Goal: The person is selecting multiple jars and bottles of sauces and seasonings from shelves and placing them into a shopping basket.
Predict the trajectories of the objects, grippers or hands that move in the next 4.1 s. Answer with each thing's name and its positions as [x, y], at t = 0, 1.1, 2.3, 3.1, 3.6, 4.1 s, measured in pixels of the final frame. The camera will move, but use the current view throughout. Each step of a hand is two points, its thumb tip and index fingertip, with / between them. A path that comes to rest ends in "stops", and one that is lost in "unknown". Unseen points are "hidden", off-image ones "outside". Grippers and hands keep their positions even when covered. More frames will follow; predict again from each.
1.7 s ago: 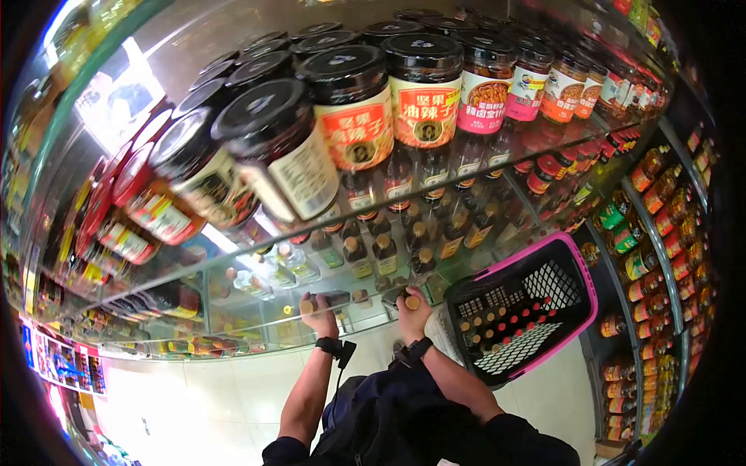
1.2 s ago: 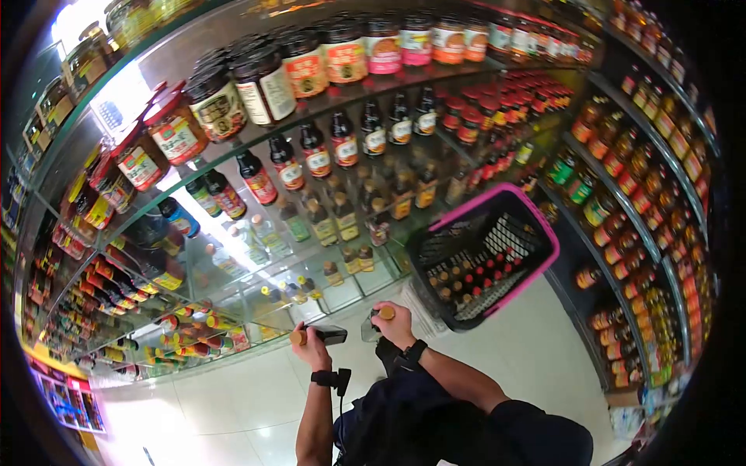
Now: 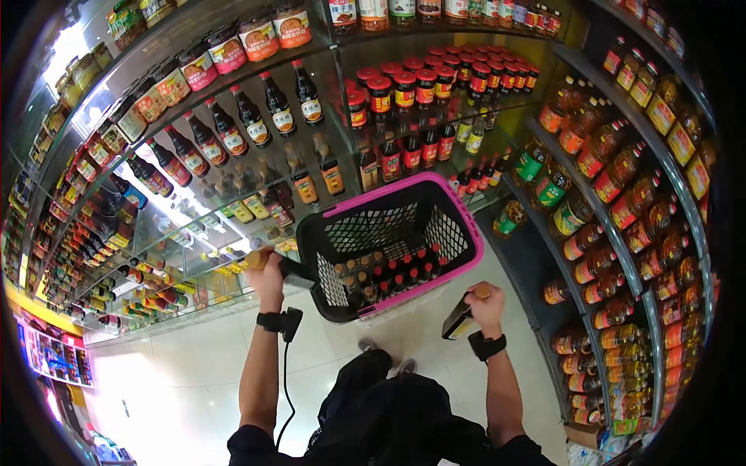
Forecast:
dark sauce bottle with gold cap: [289, 271] [379, 211] [384, 235] [379, 243] [384, 247] [384, 247]
dark sauce bottle with gold cap: [463, 317] [428, 179] [396, 220] [392, 230] [389, 229] [398, 239]
left hand: [276, 253]/[274, 246] [391, 199]/[384, 193] [397, 227]/[392, 219] [389, 236]/[381, 225] [387, 233]/[379, 221] [400, 238]/[387, 238]
right hand: [469, 295]/[470, 290] [419, 186]/[422, 180] [393, 226]/[392, 219] [392, 236]/[388, 225] [400, 235]/[396, 223] [411, 226]/[411, 218]

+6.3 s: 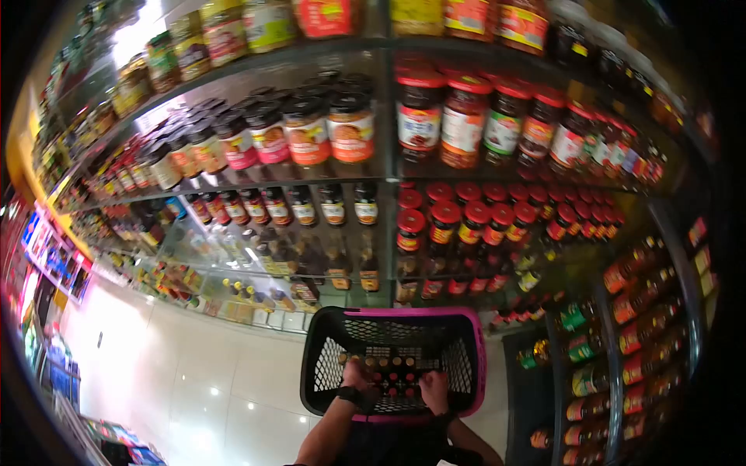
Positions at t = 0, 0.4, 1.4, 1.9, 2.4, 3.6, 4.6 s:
red sauce bottle with red cap: hidden hidden [476, 261] [476, 261] [476, 261] [464, 267] [492, 317]
clear bottle with yellow cap: [530, 276] [530, 276] [530, 276] [530, 276] [530, 276] [527, 265] [563, 316]
left hand: [361, 357]/[370, 358] [350, 350]/[356, 356] [429, 367]/[425, 376] [484, 356]/[485, 362] [544, 332]/[547, 337] [507, 243]/[499, 243] [538, 284]/[533, 291]
right hand: [420, 377]/[427, 380] [411, 379]/[419, 382] [476, 424]/[478, 428] [520, 400]/[523, 403] [565, 378]/[567, 380] [534, 250]/[538, 250] [578, 299]/[579, 298]

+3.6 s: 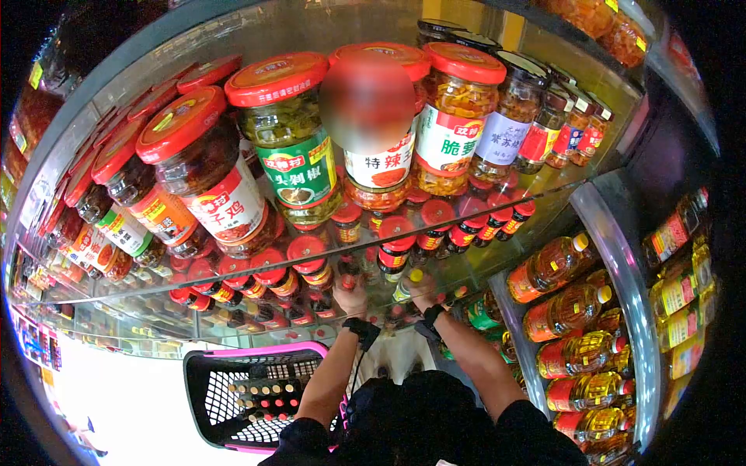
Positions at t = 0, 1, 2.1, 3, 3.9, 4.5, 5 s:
red sauce bottle with red cap: [347, 277] [386, 338] [272, 395] [285, 375] [306, 382] stops
clear bottle with yellow cap: [408, 284] [460, 355] [338, 437] [314, 380] stops
left hand: [358, 275]/[349, 274] [392, 338]/[389, 343] [241, 434]/[246, 431] [278, 375]/[276, 377] [300, 376]/[296, 373] stops
right hand: [402, 276]/[411, 273] [463, 350]/[466, 348] [329, 434]/[336, 433] [298, 379]/[304, 379] [303, 376]/[306, 373] [314, 378]/[313, 371] [309, 379]/[310, 373]

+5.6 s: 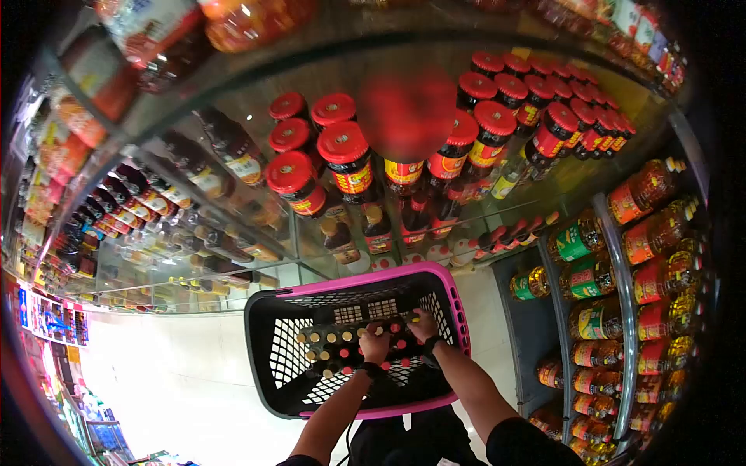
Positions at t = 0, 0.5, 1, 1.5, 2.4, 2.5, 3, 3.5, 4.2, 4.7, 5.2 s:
clear bottle with yellow cap: [415, 319] [422, 336] [422, 336] [422, 336] hidden hidden hidden hidden hidden hidden hidden
black and pink shopping basket: [356, 341] [353, 363] [367, 364] [356, 351] stops
left hand: [387, 328]/[380, 322] [343, 363]/[345, 364] [306, 415]/[306, 416] [275, 442]/[276, 437] [194, 454]/[194, 450] [186, 449]/[187, 446] [137, 407]/[138, 405] [126, 379]/[127, 379] [89, 367]/[90, 366] [67, 330]/[69, 329] [51, 290]/[51, 290]
right hand: [407, 322]/[412, 310] [467, 377]/[472, 367] [460, 376]/[470, 363] [423, 409]/[430, 400] [258, 398]/[270, 387] [256, 391]/[269, 380] [205, 365]/[207, 355] [164, 351]/[163, 346] [87, 333]/[86, 328] [80, 312]/[82, 311] [71, 299]/[71, 298]

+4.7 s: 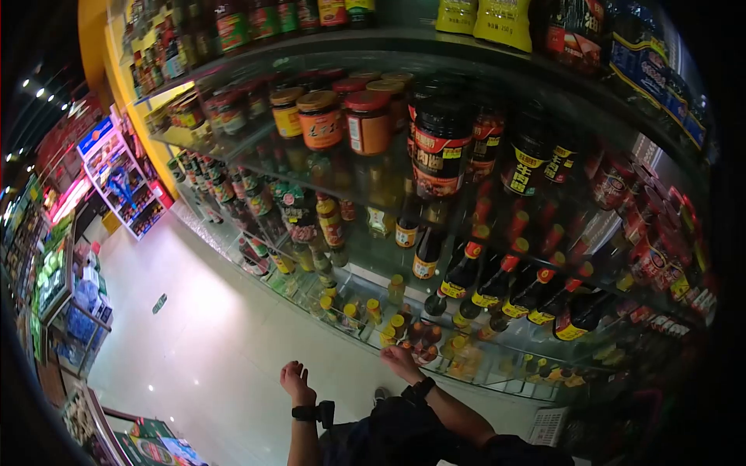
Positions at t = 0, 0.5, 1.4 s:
left hand: [293, 362]/[293, 360] [306, 272]/[306, 272] [324, 197]/[314, 190]
right hand: [382, 354]/[383, 352] [400, 334]/[398, 331] [402, 218]/[423, 214]

